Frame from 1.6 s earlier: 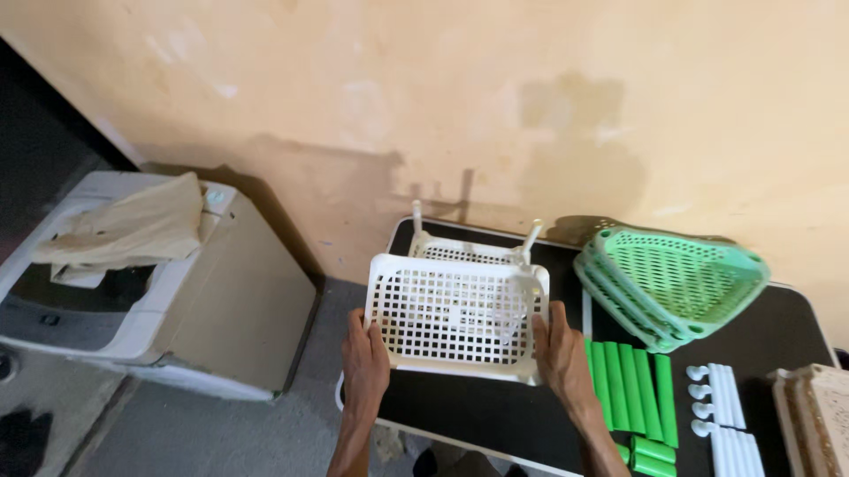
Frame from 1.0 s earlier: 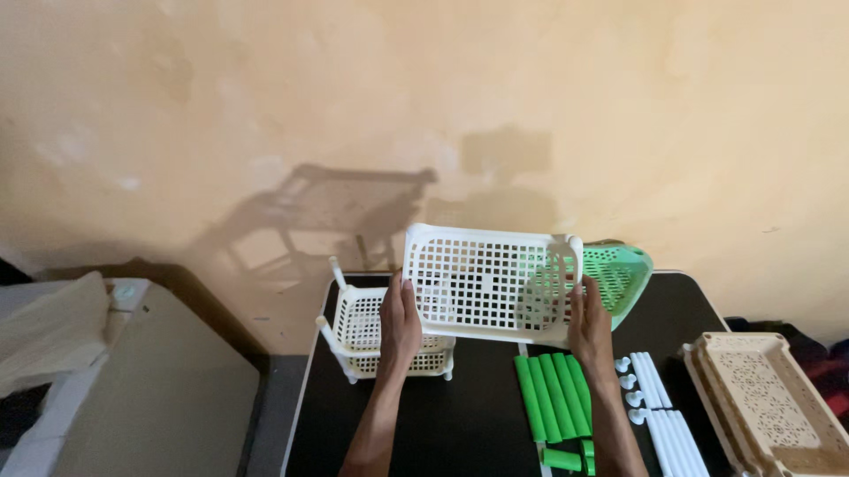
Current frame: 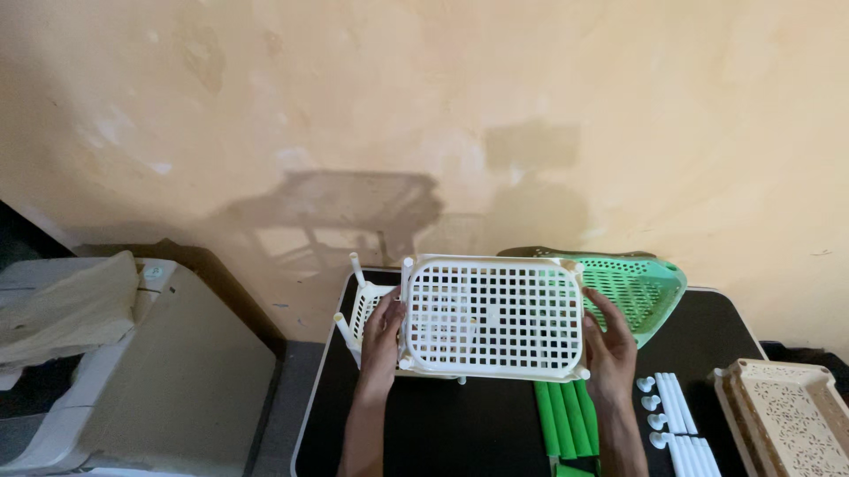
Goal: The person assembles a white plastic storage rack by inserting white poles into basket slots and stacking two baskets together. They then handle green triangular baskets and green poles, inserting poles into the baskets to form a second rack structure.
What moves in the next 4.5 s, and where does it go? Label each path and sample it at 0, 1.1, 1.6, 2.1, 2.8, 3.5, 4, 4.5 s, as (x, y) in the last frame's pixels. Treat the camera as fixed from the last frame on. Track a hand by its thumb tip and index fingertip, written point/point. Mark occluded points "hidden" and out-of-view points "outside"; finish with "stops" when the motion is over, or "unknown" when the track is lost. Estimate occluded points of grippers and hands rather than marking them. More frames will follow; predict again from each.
white perforated rectangular basket: (492, 318) (450, 364) (407, 392) (416, 362) (429, 376) (461, 391) (412, 280) (399, 295)
white tiered rack with poles: (378, 318) (378, 318) (378, 318) (378, 318) (378, 318) (378, 318) (355, 338) (365, 323)
left hand: (404, 304)/(406, 288) (366, 352)/(375, 348) (326, 374)/(334, 367) (324, 365)/(322, 334) (359, 365)/(356, 340) (368, 391)/(377, 373) (329, 322)/(345, 297) (327, 325)/(314, 312)
right hand: (588, 319)/(593, 292) (529, 362)/(527, 343) (488, 396)/(488, 374) (501, 374)/(497, 359) (498, 388)/(505, 360) (377, 416)/(354, 380) (348, 329)/(316, 302) (342, 312)/(318, 286)

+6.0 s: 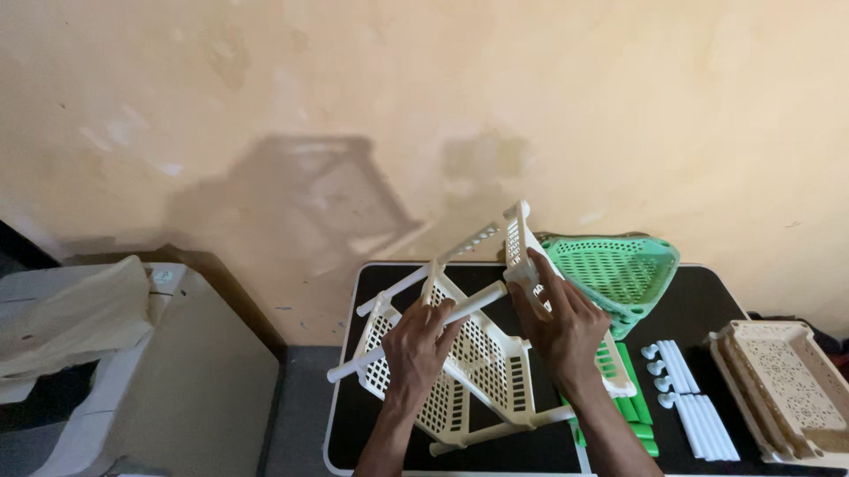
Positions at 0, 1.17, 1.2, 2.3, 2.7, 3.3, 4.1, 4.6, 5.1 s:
white perforated rectangular basket: (557, 302) (511, 319) (508, 322) (512, 336) (496, 330) (505, 357) (526, 333) (504, 347) (490, 351)
white tiered rack with poles: (451, 368) (422, 384) (419, 387) (405, 394) (392, 384) (397, 376) (427, 361) (417, 378) (403, 380)
left hand: (463, 316)/(449, 304) (424, 327)/(410, 312) (421, 328)/(407, 313) (422, 337)/(409, 317) (420, 335)/(406, 317) (432, 344)/(425, 329) (433, 355)/(422, 329) (443, 326)/(440, 300) (441, 323)/(438, 299)
right hand: (514, 283)/(534, 248) (470, 291)/(477, 252) (468, 291)/(473, 254) (461, 297)/(468, 269) (456, 303)/(462, 273) (481, 272)/(476, 260) (453, 303)/(449, 293) (455, 326)/(448, 302) (466, 310)/(465, 294)

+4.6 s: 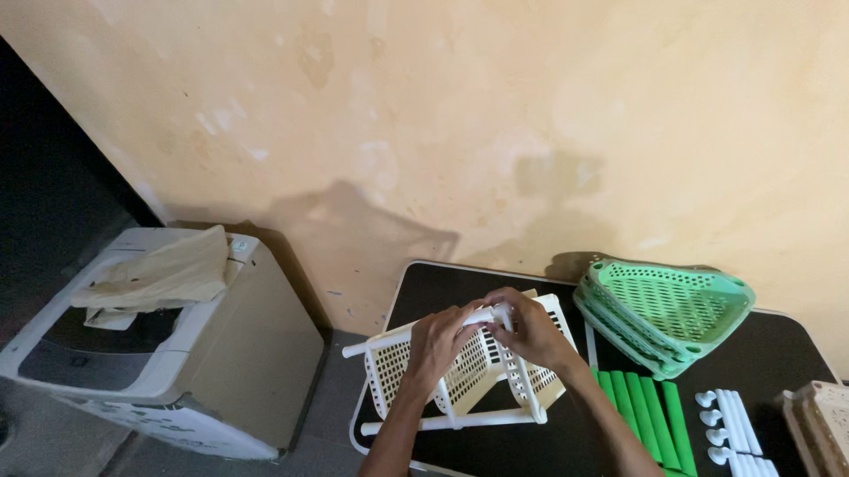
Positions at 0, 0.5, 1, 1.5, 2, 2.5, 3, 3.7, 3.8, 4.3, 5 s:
white perforated rectangular basket: (537, 358) (522, 359) (520, 360) (513, 327) (506, 325) (525, 329) (544, 373) (552, 353) (551, 352) (536, 361) (528, 350)
white tiered rack with poles: (444, 367) (430, 367) (428, 370) (407, 350) (395, 350) (417, 341) (442, 356) (460, 336) (458, 336) (438, 361) (427, 361)
left hand: (479, 326)/(479, 300) (477, 322)/(478, 298) (479, 325)/(481, 302) (473, 318)/(470, 291) (477, 324)/(476, 295) (491, 345)/(496, 324) (508, 417)/(526, 402) (488, 341)/(485, 316) (492, 312)/(485, 280) (494, 323)/(497, 299) (488, 322)/(489, 296)
right hand: (490, 327)/(487, 303) (504, 314)/(506, 298) (501, 318)/(503, 299) (504, 303)/(506, 286) (502, 311)/(504, 291) (553, 293)/(542, 279) (541, 282)/(538, 282) (510, 291)/(510, 273) (506, 296)/(507, 276) (515, 312)/(514, 300) (514, 307)/(501, 289)

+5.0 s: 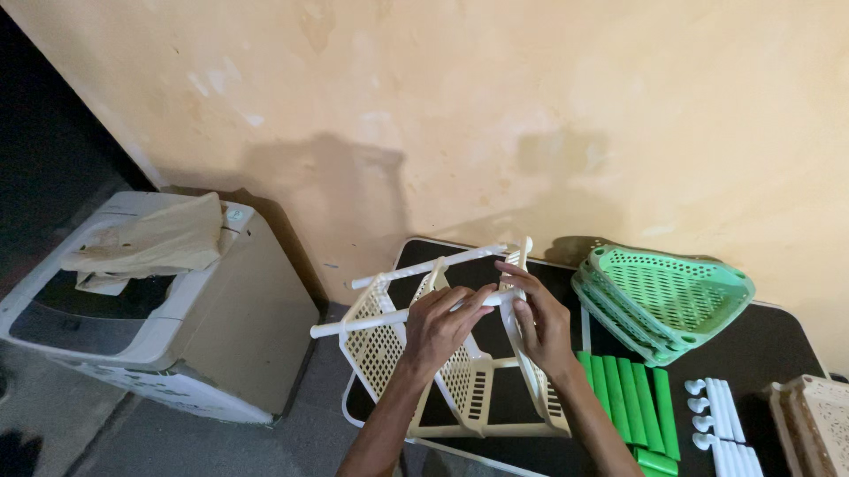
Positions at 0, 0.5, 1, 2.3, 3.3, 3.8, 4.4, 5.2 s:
white perforated rectangular basket: (531, 342) (523, 343) (507, 312) (523, 321) (522, 329) (515, 327) (516, 330) (492, 291)
white tiered rack with poles: (427, 350) (412, 353) (399, 318) (426, 329) (416, 338) (407, 336) (412, 329) (472, 361)
left hand: (490, 312)/(493, 286) (486, 316)/(488, 290) (488, 327)/(491, 303) (479, 304)/(478, 287) (490, 318)/(486, 297) (488, 321)/(482, 302) (489, 332)/(483, 310) (385, 273)/(399, 269)
right hand: (517, 298)/(505, 279) (507, 299)/(498, 280) (522, 278)/(523, 247) (494, 306)/(488, 287) (513, 313)/(514, 295) (505, 318)/(507, 295) (513, 329)/(510, 310) (596, 302)/(576, 263)

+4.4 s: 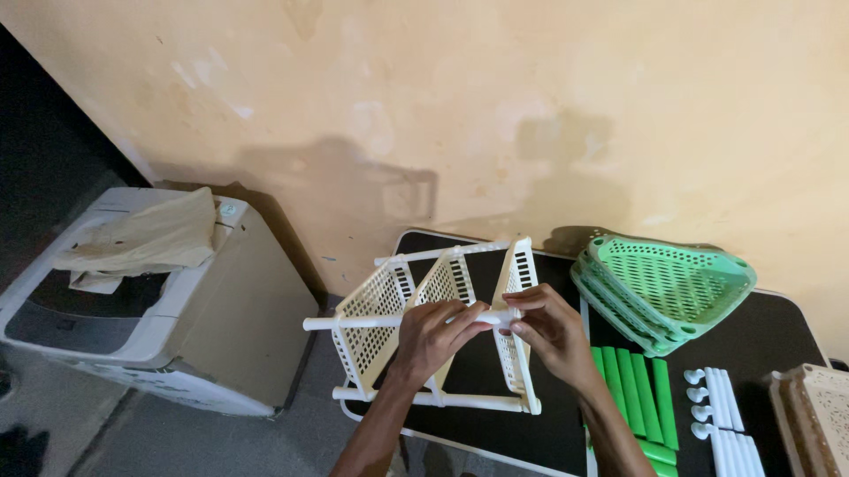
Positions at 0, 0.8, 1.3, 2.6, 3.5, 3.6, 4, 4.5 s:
white perforated rectangular basket: (515, 326) (489, 287) (494, 262) (494, 217) (482, 287) (482, 286) (473, 304) (474, 278)
white tiered rack with poles: (409, 326) (471, 357) (485, 373) (489, 311) (483, 357) (480, 354) (460, 361) (462, 334)
left hand: (488, 328)/(481, 306) (382, 269)/(396, 264) (405, 252)/(418, 264) (468, 303)/(462, 281) (418, 288)/(433, 290) (416, 288)/(430, 290) (399, 296)/(413, 294) (406, 284)/(417, 282)
right hand: (512, 325)/(508, 306) (596, 296)/(576, 256) (596, 264)/(576, 242) (538, 295)/(533, 301) (570, 295)/(564, 273) (569, 296)/(566, 276) (535, 339)/(535, 322) (531, 315)/(536, 298)

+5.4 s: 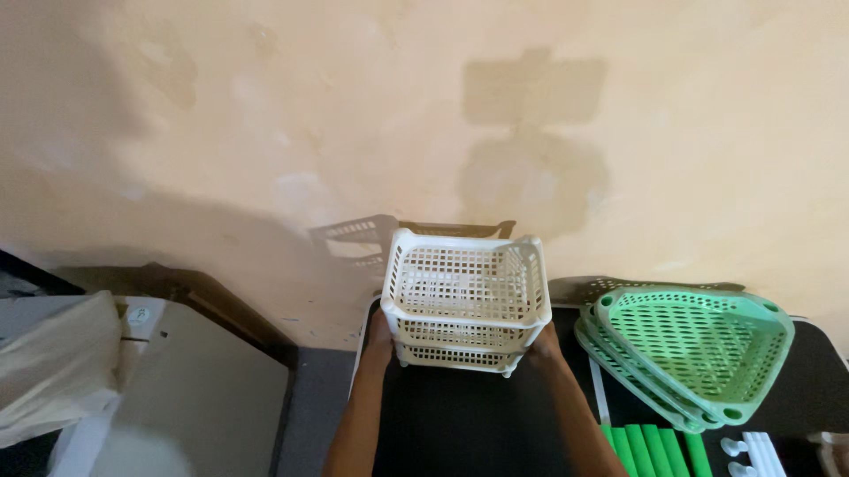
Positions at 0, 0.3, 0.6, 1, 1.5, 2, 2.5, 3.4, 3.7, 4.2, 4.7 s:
white tiered rack with poles: (459, 339) (457, 335) (457, 331) (455, 334) (454, 322) stops
left hand: (393, 297)/(401, 293) (391, 293)/(398, 288) (392, 291)/(403, 285) (381, 292)/(392, 288) (380, 316)/(391, 314) (413, 417)/(425, 410) outside outside outside (673, 455)/(647, 438) (626, 334)/(596, 314)
right hand: (518, 312)/(514, 301) (518, 305)/(512, 299) (516, 301)/(507, 293) (516, 305)/(509, 299) (539, 309)/(523, 306) (519, 416)/(518, 396) outside outside outside (766, 476)/(766, 449) (756, 337)/(790, 322)

